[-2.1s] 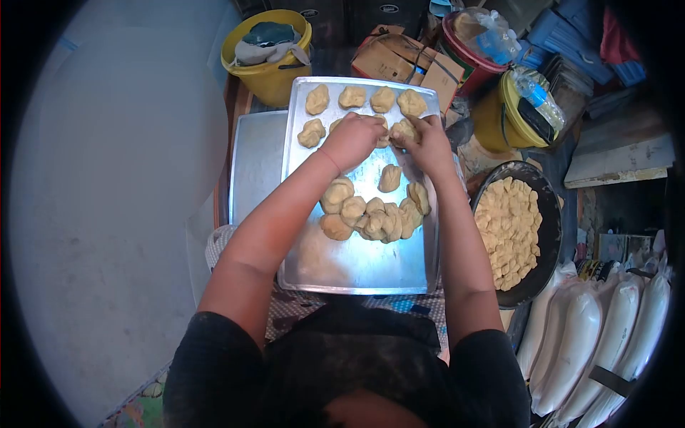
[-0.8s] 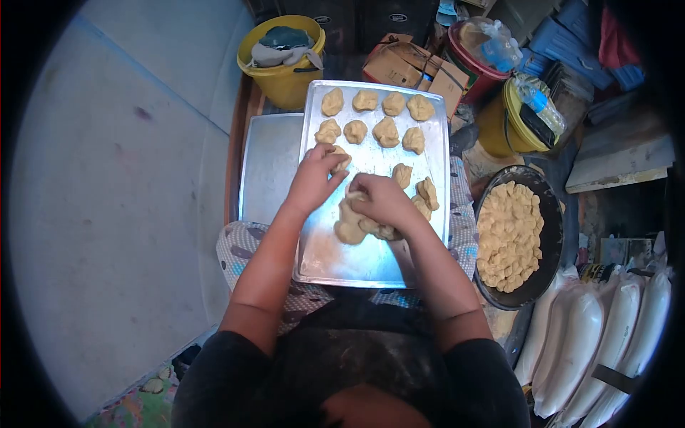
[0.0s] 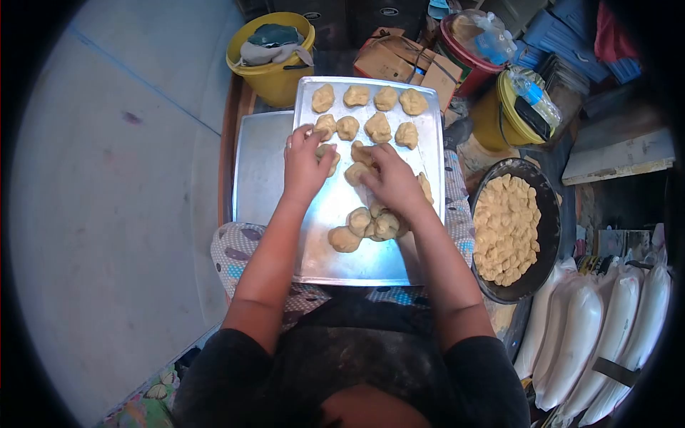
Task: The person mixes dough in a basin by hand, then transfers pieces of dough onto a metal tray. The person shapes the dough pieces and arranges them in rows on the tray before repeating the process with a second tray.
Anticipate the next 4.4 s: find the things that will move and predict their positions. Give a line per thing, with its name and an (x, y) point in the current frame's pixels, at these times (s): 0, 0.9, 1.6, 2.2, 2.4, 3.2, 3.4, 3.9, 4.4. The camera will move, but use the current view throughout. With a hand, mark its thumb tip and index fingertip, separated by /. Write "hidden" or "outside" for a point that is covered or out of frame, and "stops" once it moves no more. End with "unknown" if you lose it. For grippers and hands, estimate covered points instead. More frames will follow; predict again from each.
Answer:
dough piece: hidden (377, 163) (389, 171) stops
dough piece: hidden hidden hidden hidden hidden hidden hidden (417, 213) (347, 207)
left hand: (331, 147)/(327, 135) (355, 163)/(347, 157) (381, 169)/(393, 157) (354, 111)/(349, 95) (329, 98)/(321, 83) (360, 176)/(359, 153) (360, 181)/(359, 155) (327, 223)/(326, 208) (344, 209)/(343, 192)
right hand: (366, 173)/(367, 149) (395, 171)/(392, 152) (411, 167)/(421, 161) (401, 135)/(405, 115) (386, 135)/(387, 117) (409, 178)/(413, 157) (413, 184)/(423, 158) (413, 217)/(412, 205) (384, 232)/(387, 216)

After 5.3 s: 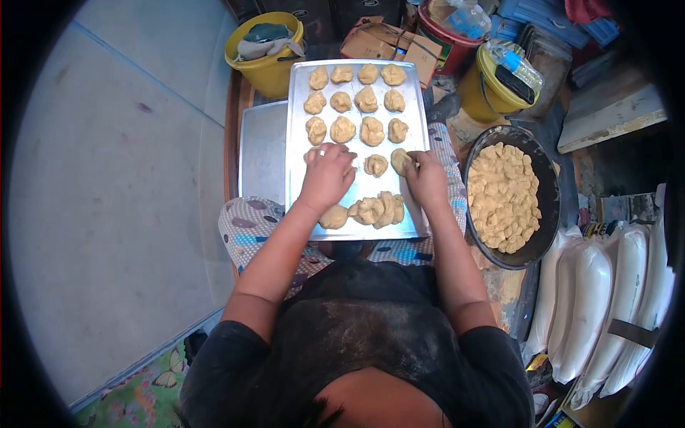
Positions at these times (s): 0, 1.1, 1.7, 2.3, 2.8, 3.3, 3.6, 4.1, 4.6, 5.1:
dough piece: (334, 216) (314, 199) (313, 205) (310, 208) (310, 208) (310, 208) (310, 208) (310, 208) (316, 203) (317, 202)
left hand: (347, 168)/(350, 151) (319, 195)/(306, 175) (315, 188)/(301, 171) (382, 205)/(384, 189) (371, 215)/(379, 199) (346, 208)/(347, 193) (313, 188)/(311, 175) (308, 170)/(311, 165) (313, 200)/(310, 187) (322, 187)/(314, 172)
right hand: (406, 165)/(409, 151) (357, 221)/(358, 194) (381, 225)/(394, 195) (404, 214)/(414, 191) (476, 195)/(489, 177) (395, 211)/(397, 184) (365, 217)/(362, 191) (320, 222)/(316, 205) (351, 186)/(350, 168) (377, 165)/(387, 149)

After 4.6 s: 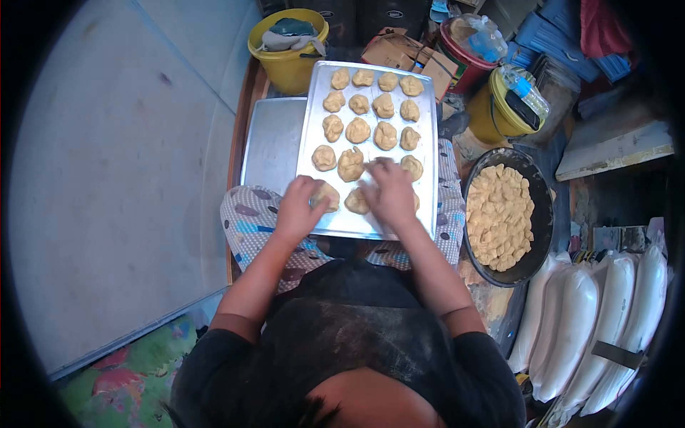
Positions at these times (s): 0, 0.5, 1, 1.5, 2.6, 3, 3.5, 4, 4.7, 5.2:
metal baking tray: (273, 142) (273, 142) (273, 142) (273, 142) (285, 152) (275, 143) (226, 119) (232, 133) (365, 144) (366, 150)
metal baking tray with dough rows: (369, 149) (369, 149) (369, 149) (360, 146) (350, 135) (359, 135) (366, 145) (377, 152) hidden hidden
left hand: (323, 194)/(322, 181) (333, 182)/(327, 167) (343, 173)/(338, 159) (223, 202)/(226, 202) (265, 200)/(257, 192) (229, 160)/(238, 163) (171, 122)/(180, 122) (131, 210)/(145, 192) (299, 207)/(304, 201) (295, 210)/(296, 207)
right hand: (362, 185)/(364, 167) (389, 168)/(399, 155) (404, 171)/(416, 155) (324, 180)/(331, 144) (317, 190)/(327, 153) (318, 187)/(327, 151) (341, 175)/(353, 138) (335, 210)/(330, 193) (431, 168)/(439, 156) (431, 163)/(449, 142)

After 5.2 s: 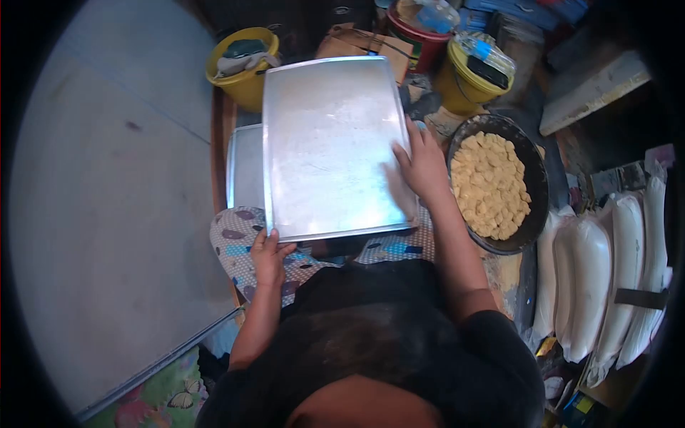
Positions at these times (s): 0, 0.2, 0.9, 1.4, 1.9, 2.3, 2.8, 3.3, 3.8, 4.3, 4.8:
metal baking tray: (335, 150) (317, 172) (326, 118) stops
clump of dough pieces: hidden hidden hidden hidden hidden hidden (472, 201) (472, 195) (506, 142) (330, 147) (330, 158)
left hand: (274, 227)/(276, 223) (272, 230)/(257, 220) (490, 171)/(489, 159) (475, 184)/(462, 174) (468, 186)/(458, 183) (475, 180)/(461, 172) (482, 189)/(468, 175) (464, 198)/(469, 185) (499, 143)/(503, 132) (336, 157)/(317, 132) (274, 110)/(269, 104)
right hand: (397, 148)/(411, 121) (334, 114)/(362, 60) (493, 220)/(512, 222) (483, 216)/(488, 222) (477, 201)/(481, 202) (477, 194)/(492, 196) (472, 192)/(485, 194) (467, 202)/(477, 191) (504, 152)/(513, 140) (348, 158)/(343, 122) (331, 106)/(328, 101)

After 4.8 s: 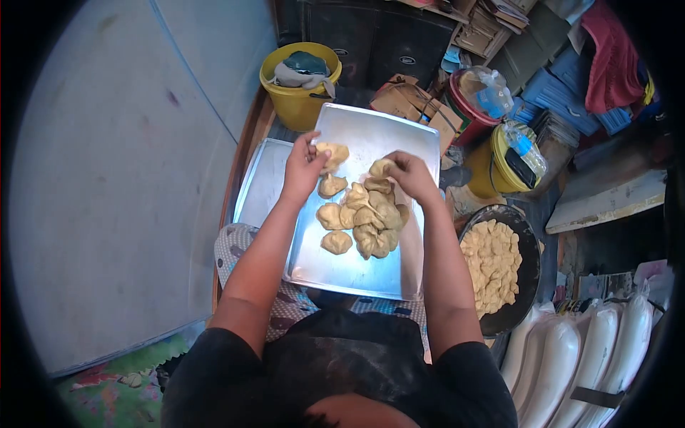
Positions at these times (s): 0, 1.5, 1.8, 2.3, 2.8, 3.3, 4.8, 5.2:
dough piece: (331, 154) (347, 121) stops
dough piece: (381, 169) hidden (372, 122) (372, 124) stops
dough piece: hidden (380, 184) (393, 164) (413, 141) (416, 134) (419, 138) stops
dough piece: hidden hidden hidden hidden hidden (335, 192) (339, 148) (339, 148)
left hand: (331, 152)/(327, 143) (390, 138)/(392, 128) (384, 145)/(384, 136) (394, 137)/(395, 127) (369, 128)/(370, 120) (348, 167)/(346, 158) (394, 168)/(394, 157) (369, 202)/(369, 197)
right hand: (384, 168)/(381, 161) (382, 171)/(383, 163) (399, 166)/(403, 153) (411, 143)/(419, 130) (411, 138)/(417, 129) (359, 199)/(357, 186) (415, 162)/(422, 154) (391, 207)/(393, 195)

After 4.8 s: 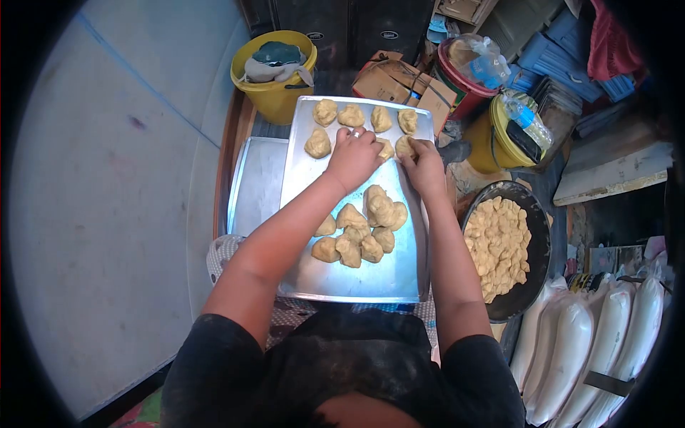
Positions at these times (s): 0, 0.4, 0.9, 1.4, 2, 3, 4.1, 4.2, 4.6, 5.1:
dough piece: hidden (353, 207) (313, 176) stops
dough piece: hidden (375, 209) (339, 183) (349, 181) hidden (345, 183) stops
left hand: (381, 160)/(380, 146) (355, 203)/(356, 196) (311, 177)/(313, 163) (342, 193)/(347, 181) (372, 199)/(378, 181) (337, 229)/(335, 207) (316, 265)/(306, 245) (320, 264)/(311, 245) (331, 270)/(335, 252) (336, 276)/(347, 260)
right hand: (405, 150)/(412, 140) (381, 205)/(382, 191) (350, 172)/(353, 161) (380, 199)/(382, 181) (408, 198)/(416, 189) (374, 236)/(386, 217) (364, 269)/(362, 245) (345, 267)/(344, 243) (421, 258)/(430, 246) (460, 281)/(464, 279)

